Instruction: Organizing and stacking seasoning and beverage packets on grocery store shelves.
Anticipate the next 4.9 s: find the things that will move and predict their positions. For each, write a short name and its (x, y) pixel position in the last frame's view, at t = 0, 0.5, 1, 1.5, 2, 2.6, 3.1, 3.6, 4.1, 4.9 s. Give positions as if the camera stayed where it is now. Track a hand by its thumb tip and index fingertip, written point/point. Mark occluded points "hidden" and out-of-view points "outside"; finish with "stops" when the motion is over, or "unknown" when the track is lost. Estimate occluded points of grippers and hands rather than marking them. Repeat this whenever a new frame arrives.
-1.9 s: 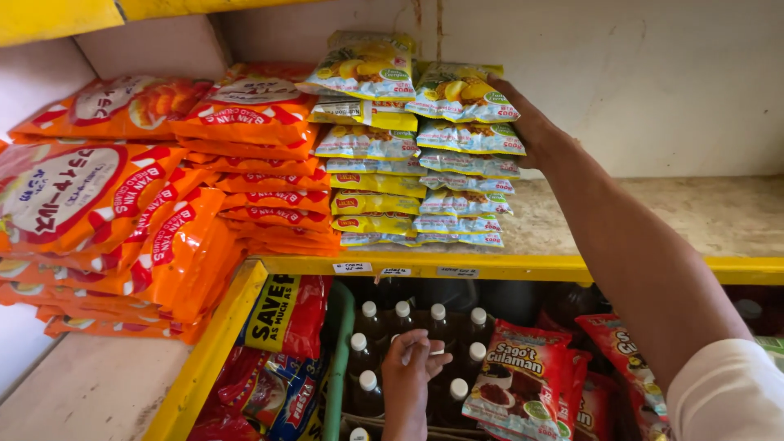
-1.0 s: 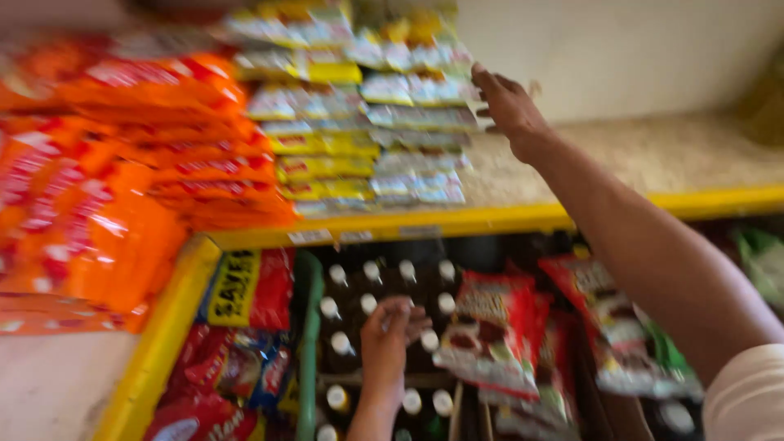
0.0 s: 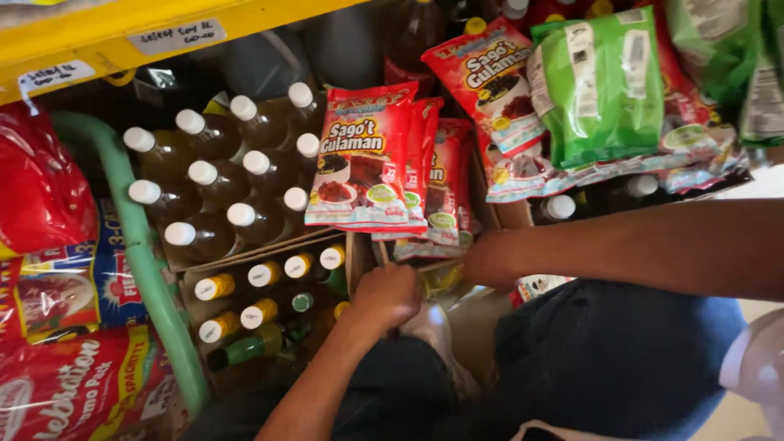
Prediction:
yellow Tasty pineapple drink packet: (448, 282) (451, 280) (487, 232) (386, 172) (398, 193) hidden hidden hidden hidden hidden
left hand: (411, 289)/(404, 289) (432, 335)/(432, 275) (446, 296)/(443, 233) (421, 247)/(379, 202) (410, 253)/(380, 194) unknown
right hand: (500, 287)/(490, 279) (479, 262)/(484, 260) (564, 185)/(455, 171) (432, 241)/(419, 188) (438, 198)/(423, 169) unknown

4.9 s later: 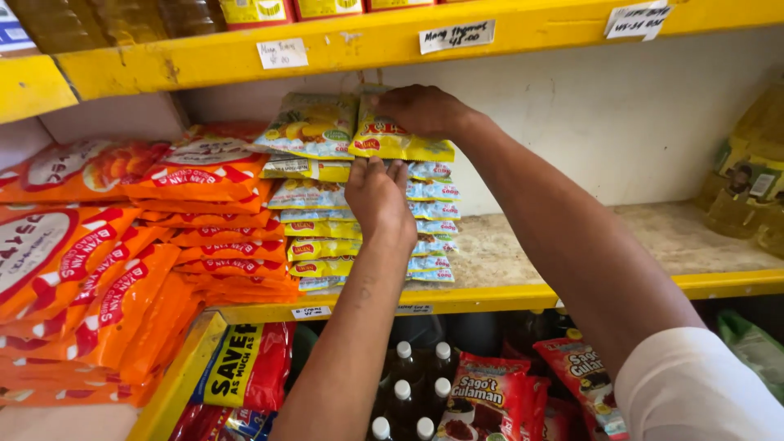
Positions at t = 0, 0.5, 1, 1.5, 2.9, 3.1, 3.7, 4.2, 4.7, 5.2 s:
yellow Tasty pineapple drink packet: outside outside outside outside outside outside outside (594, 439) outside (629, 404)
left hand: (375, 158)/(372, 151) (373, 167)/(373, 161) (394, 251)/(390, 234) outside outside outside outside outside/(551, 427) outside (645, 422)/(620, 405)
right hand: (373, 103)/(379, 106) (405, 93)/(416, 107) (439, 220)/(445, 203) outside outside outside outside outside outside (653, 405)/(609, 385)

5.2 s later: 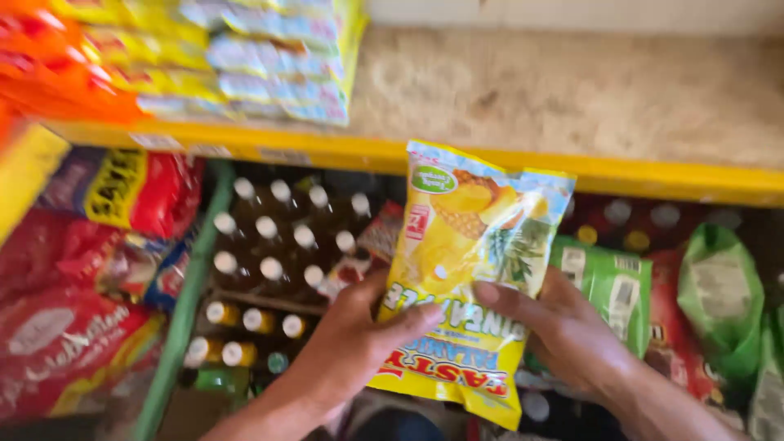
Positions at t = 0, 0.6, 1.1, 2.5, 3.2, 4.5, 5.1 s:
yellow Tasty pineapple drink packet: (468, 282) (194, 90) outside outside outside outside hidden
left hand: (436, 310)/(445, 283) (25, 178)/(92, 71) outside outside outside outside (257, 302)/(249, 282)
right hand: (486, 290)/(469, 257) (191, 32)/(220, 46) outside outside outside outside (277, 295)/(272, 269)

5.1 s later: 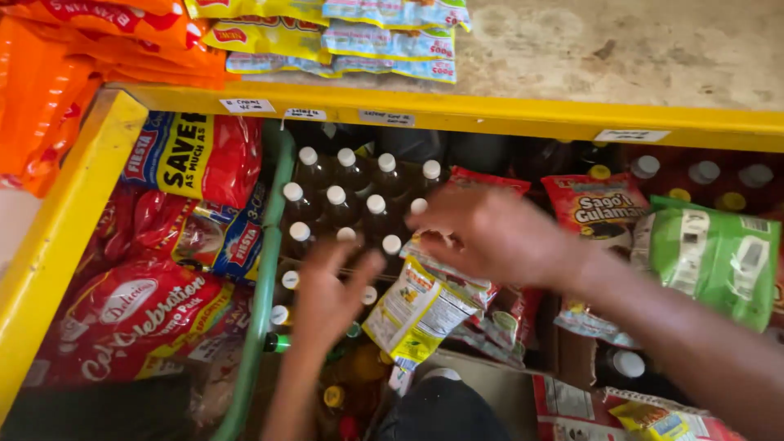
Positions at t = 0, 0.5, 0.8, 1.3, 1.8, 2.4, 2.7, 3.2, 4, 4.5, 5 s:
yellow Tasty pineapple drink packet: (423, 309) (418, 325) (421, 331) (485, 270) outside outside outside outside outside outside outside
left hand: (371, 263)/(355, 242) (419, 326)/(394, 288) (425, 323)/(416, 291) (425, 284)/(425, 244) outside outside outside outside outside outside outside
right hand: (425, 251)/(412, 223) (430, 321)/(420, 265) (432, 320)/(426, 282) (483, 201)/(483, 170) outside outside outside outside outside outside outside

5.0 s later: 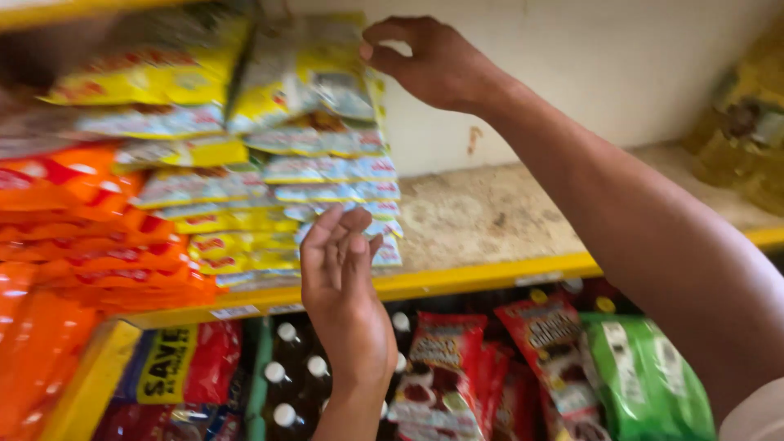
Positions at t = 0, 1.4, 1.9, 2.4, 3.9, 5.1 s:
left hand: (359, 239)/(339, 210) outside/(594, 439) outside outside outside outside
right hand: (365, 56)/(369, 47) (650, 417)/(621, 382) outside outside outside outside/(641, 438)

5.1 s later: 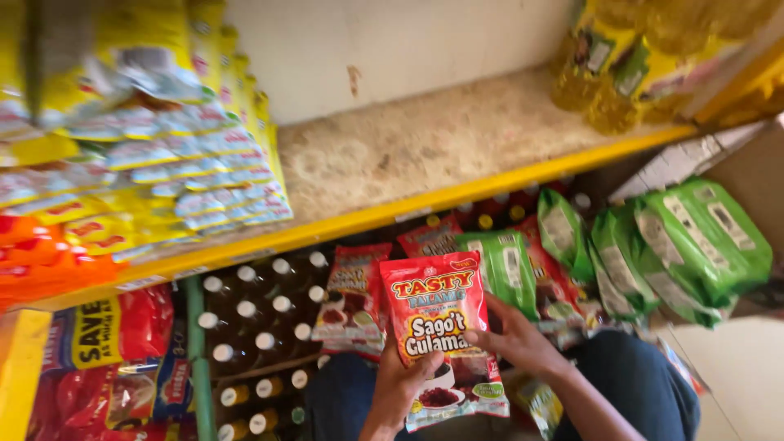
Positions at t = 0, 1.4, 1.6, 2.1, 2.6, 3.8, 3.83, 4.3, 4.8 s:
red Sago't Gulaman drink packet: (443, 337) (299, 145) (295, 144) (303, 147) (300, 150) hidden hidden hidden hidden
left hand: (438, 352)/(423, 310) (302, 188)/(300, 173) (303, 188)/(302, 172) (311, 195)/(310, 176) (316, 218)/(316, 196) (472, 430)/(466, 434) (467, 423)/(461, 427) (460, 405)/(453, 396) (466, 405)/(451, 395)
right hand: (464, 336)/(460, 292) (327, 149)/(335, 133) (330, 150)/(337, 124) (338, 148)/(349, 130) (349, 179)/(352, 152) (492, 426)/(490, 423) (491, 426)/(489, 423) (480, 429)/(476, 425) (471, 416)/(467, 402)

